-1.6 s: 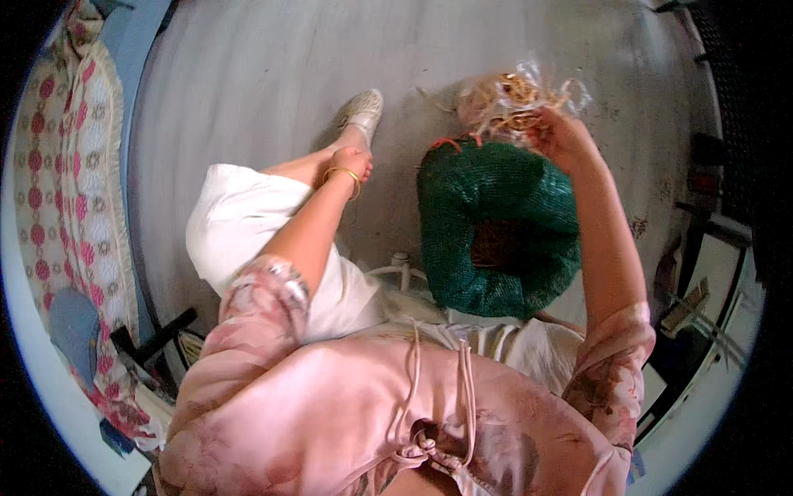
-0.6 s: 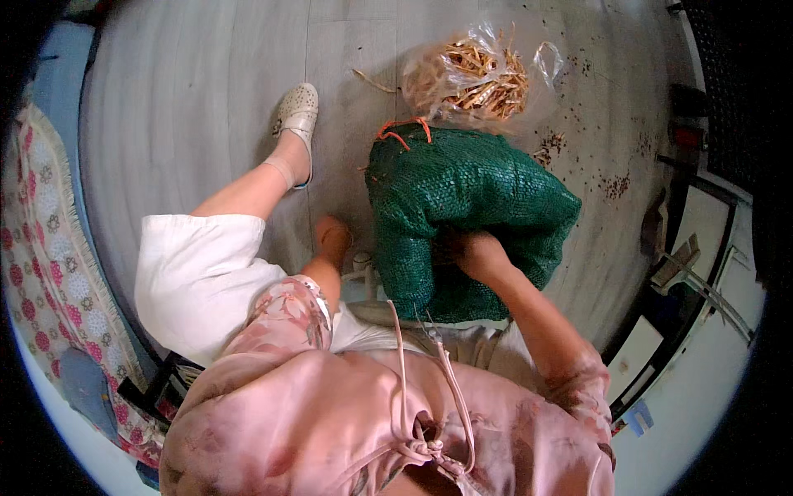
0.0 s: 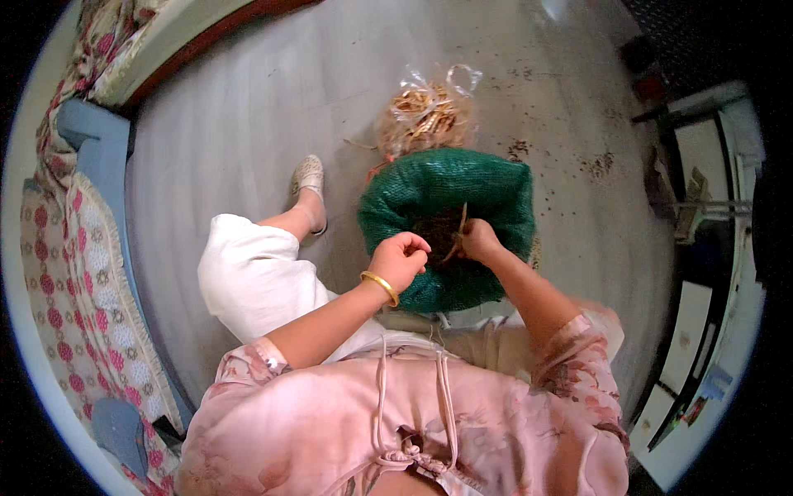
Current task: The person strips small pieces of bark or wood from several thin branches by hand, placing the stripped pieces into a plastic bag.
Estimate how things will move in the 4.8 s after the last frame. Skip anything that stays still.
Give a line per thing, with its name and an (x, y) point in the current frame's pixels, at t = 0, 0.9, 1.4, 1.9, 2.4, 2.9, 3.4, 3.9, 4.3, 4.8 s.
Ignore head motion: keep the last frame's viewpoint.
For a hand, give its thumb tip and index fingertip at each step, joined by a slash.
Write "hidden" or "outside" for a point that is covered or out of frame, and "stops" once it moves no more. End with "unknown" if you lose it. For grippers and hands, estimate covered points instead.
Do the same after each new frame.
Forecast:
long thin tan pod-like twig: (460, 232) (469, 251) (458, 283) (446, 283) (452, 262) (454, 261) (458, 240) (460, 240) (465, 240) (458, 237)
left hand: (423, 253)/(426, 248) (458, 226)/(460, 230) (458, 249)/(457, 255) (460, 250)/(460, 256) (444, 233)/(444, 240) (443, 225)/(443, 235) (430, 218)/(432, 228) (451, 223)/(446, 231) (450, 237)/(450, 241) (450, 252)/(444, 249)
right hand: (453, 240)/(457, 237) (470, 248)/(466, 256) (466, 246)/(467, 246) (464, 247)/(468, 246) (464, 231)/(463, 238) (450, 244)/(451, 250) (473, 227)/(471, 232) (479, 227)/(474, 232) (481, 221)/(481, 228) (470, 219)/(471, 228)

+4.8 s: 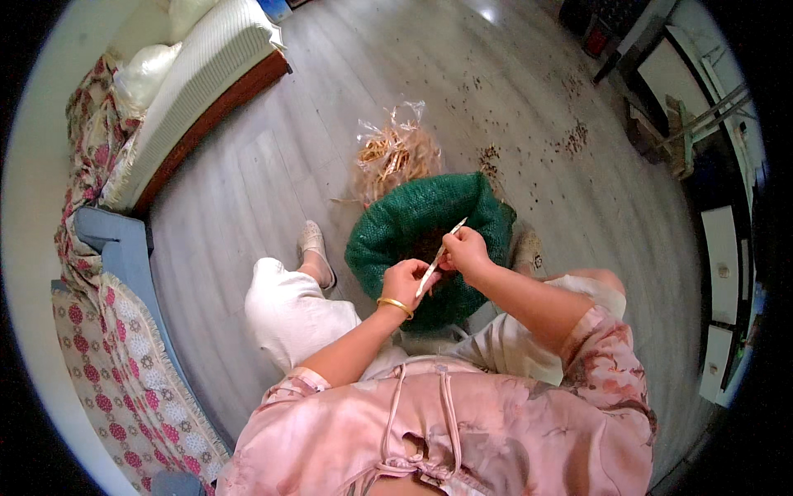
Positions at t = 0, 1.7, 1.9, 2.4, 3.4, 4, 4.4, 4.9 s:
long thin tan pod-like twig: (439, 257) (419, 245) (423, 248) (438, 250) (429, 225) hidden hidden hidden
left hand: (434, 272)/(430, 271) (423, 264)/(426, 269) (425, 262)/(429, 266) (429, 266)/(432, 269) (416, 261)/(411, 256) (409, 232)/(406, 228) (373, 170)/(374, 162) (371, 171)/(364, 177)
right hand: (446, 238)/(449, 245) (426, 254)/(429, 260) (426, 255)/(430, 256) (437, 260)/(438, 262) (431, 220)/(433, 218) (420, 160)/(421, 157) (395, 174)/(394, 172) (428, 172)/(427, 172)

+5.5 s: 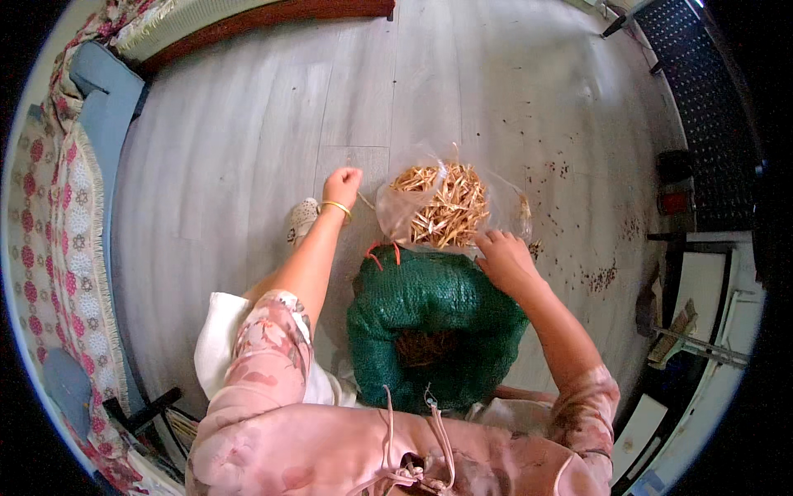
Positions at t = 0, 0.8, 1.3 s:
thin curved pale peeled strip: (364, 200) (333, 170) hidden
left hand: (359, 176)/(360, 175) (347, 177)/(344, 173) (445, 269)/(438, 259)
right hand: (483, 259)/(481, 242) (394, 340)/(399, 335) (436, 374)/(439, 369)

